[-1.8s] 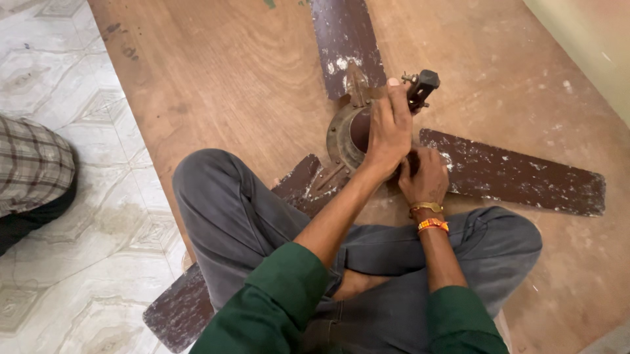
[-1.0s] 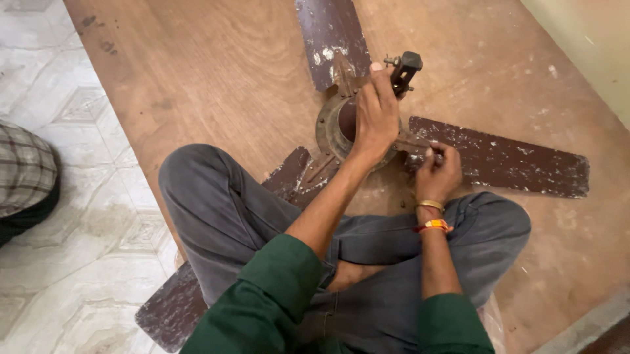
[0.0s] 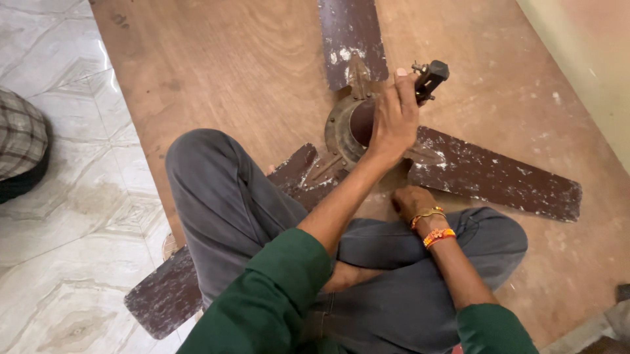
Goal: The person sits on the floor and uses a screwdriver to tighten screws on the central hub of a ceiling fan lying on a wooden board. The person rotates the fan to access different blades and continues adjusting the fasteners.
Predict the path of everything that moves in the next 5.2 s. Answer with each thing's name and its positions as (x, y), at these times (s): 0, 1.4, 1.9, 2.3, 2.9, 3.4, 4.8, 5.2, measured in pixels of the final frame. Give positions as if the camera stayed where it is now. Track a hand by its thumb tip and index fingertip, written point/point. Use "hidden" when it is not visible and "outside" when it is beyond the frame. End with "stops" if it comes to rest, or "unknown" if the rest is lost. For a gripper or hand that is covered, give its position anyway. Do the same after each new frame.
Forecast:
brown three-blade ceiling fan: (367, 128) (369, 130) (363, 130) (360, 128) (358, 131) (358, 132) (352, 132) (351, 131)
left hand: (405, 79)/(412, 81) (415, 105)/(415, 82) (402, 79)/(415, 87) (404, 77)/(418, 84) (412, 92)/(411, 77) (399, 81)/(410, 86) (397, 83)/(408, 83) (403, 84)/(407, 80)
right hand: (401, 207)/(400, 205) (420, 145)/(417, 136) (405, 151)/(401, 140) (406, 151)/(405, 142) (417, 143)/(411, 134) (416, 141)/(408, 133) (407, 144)/(410, 147) (406, 144)/(412, 143)

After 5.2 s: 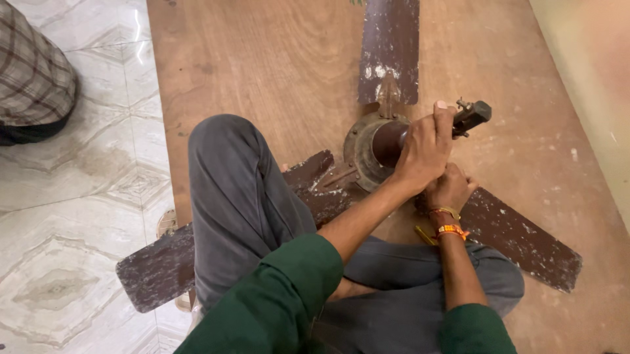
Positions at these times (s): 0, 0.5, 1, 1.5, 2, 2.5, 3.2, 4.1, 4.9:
brown three-blade ceiling fan: (387, 149) (387, 152) (392, 152) (398, 150) (402, 151) stops
yellow screwdriver: (423, 234) (423, 234) (418, 228) (411, 221) (456, 184) (456, 185) (452, 185) (445, 184) (444, 185)
left hand: (451, 114)/(452, 111) (451, 121)/(450, 111) (447, 121)/(451, 115) (450, 127)/(452, 105) (449, 129)/(452, 111) (454, 107)/(462, 119) (451, 105)/(459, 125) (453, 108)/(461, 123) (456, 120)/(458, 110)
right hand: (429, 172)/(435, 172) (425, 170)/(429, 172) (430, 224)/(428, 226) (423, 216)/(425, 205) (477, 192)/(489, 184) (474, 190)/(488, 181) (469, 191)/(483, 180) (455, 185)/(470, 173) (458, 188)/(473, 171)

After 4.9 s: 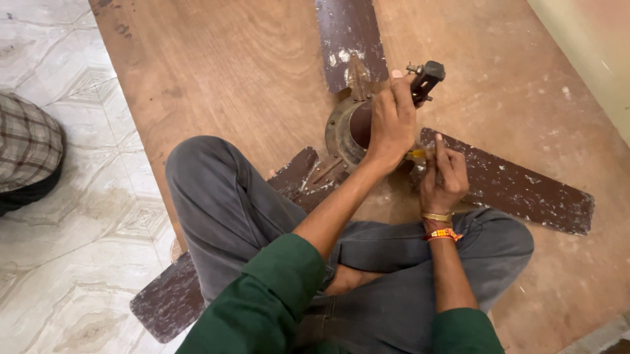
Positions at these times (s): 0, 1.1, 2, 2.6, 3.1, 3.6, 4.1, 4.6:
left hand: (409, 86)/(410, 76) (408, 93)/(406, 80) (408, 91)/(405, 76) (407, 91)/(405, 79) (399, 78)/(412, 103) (404, 82)/(405, 75) (401, 87)/(411, 97) (408, 91)/(405, 75)
right hand: (432, 153)/(440, 133) (426, 150)/(438, 132) (422, 154)/(438, 132) (420, 152)/(435, 130) (421, 150)/(436, 129) (423, 152)/(433, 131) (419, 153)/(425, 133) (416, 152)/(431, 128)

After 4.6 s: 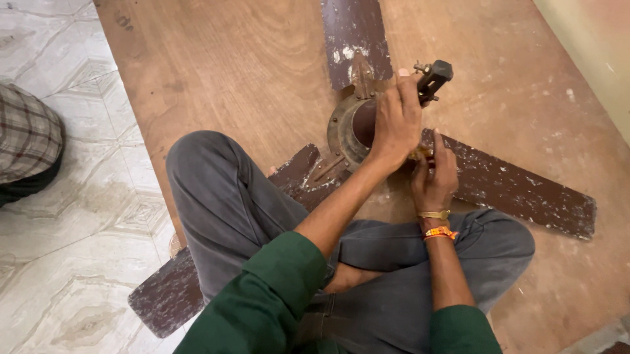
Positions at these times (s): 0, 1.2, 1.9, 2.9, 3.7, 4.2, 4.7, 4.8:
yellow screwdriver: (418, 153) (425, 150) (427, 151) (420, 157) (439, 148) (438, 148) stops
left hand: (416, 90)/(413, 74) (419, 92)/(418, 85) (416, 83)/(423, 99) (421, 97)/(419, 79) (421, 97)/(416, 79) (426, 96)/(424, 82) (419, 87)/(426, 96) (418, 87)/(426, 95)
right hand: (422, 152)/(438, 128) (427, 150)/(433, 142) (429, 152)/(436, 135) (429, 154)/(436, 141) (453, 148)/(459, 138) (450, 146)/(458, 136) (443, 148)/(459, 130) (438, 148)/(453, 131)

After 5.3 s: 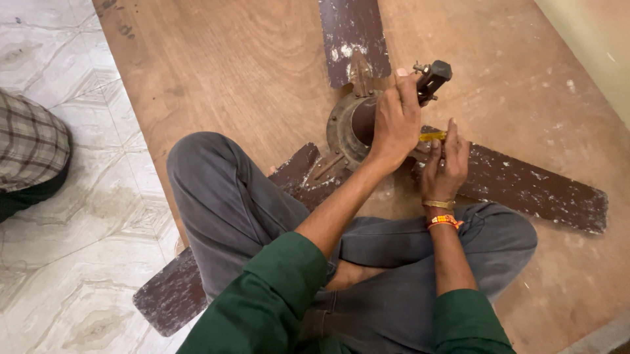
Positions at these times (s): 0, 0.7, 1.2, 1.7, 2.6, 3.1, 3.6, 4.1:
right hand: (440, 139)/(452, 122) (431, 139)/(443, 120) (436, 137)/(447, 116) (432, 139)/(439, 116) (433, 138)/(444, 119) (435, 137)/(447, 118) (428, 144)/(433, 122) (432, 139)/(444, 118)

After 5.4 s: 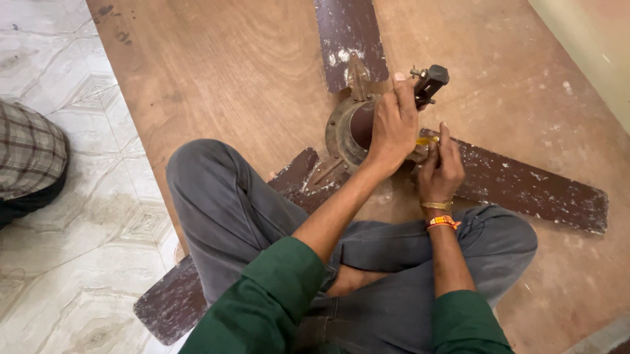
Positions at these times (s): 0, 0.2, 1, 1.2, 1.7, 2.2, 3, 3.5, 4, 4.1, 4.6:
left hand: (416, 87)/(409, 76) (414, 82)/(411, 77) (410, 80)/(411, 79) (405, 82)/(414, 92) (406, 80)/(413, 83) (405, 80)/(417, 97) (408, 79)/(415, 96) (405, 79)/(414, 106) (403, 80)/(413, 100) (410, 83)/(410, 86) (401, 76)/(411, 83)
right hand: (434, 141)/(444, 121) (434, 140)/(447, 120) (431, 140)/(442, 120) (435, 140)/(445, 119) (431, 138)/(446, 118) (430, 139)/(444, 119) (434, 137)/(443, 116) (433, 132)/(431, 119) (432, 129)/(439, 123) (429, 131)/(436, 126) (429, 142)/(428, 136)

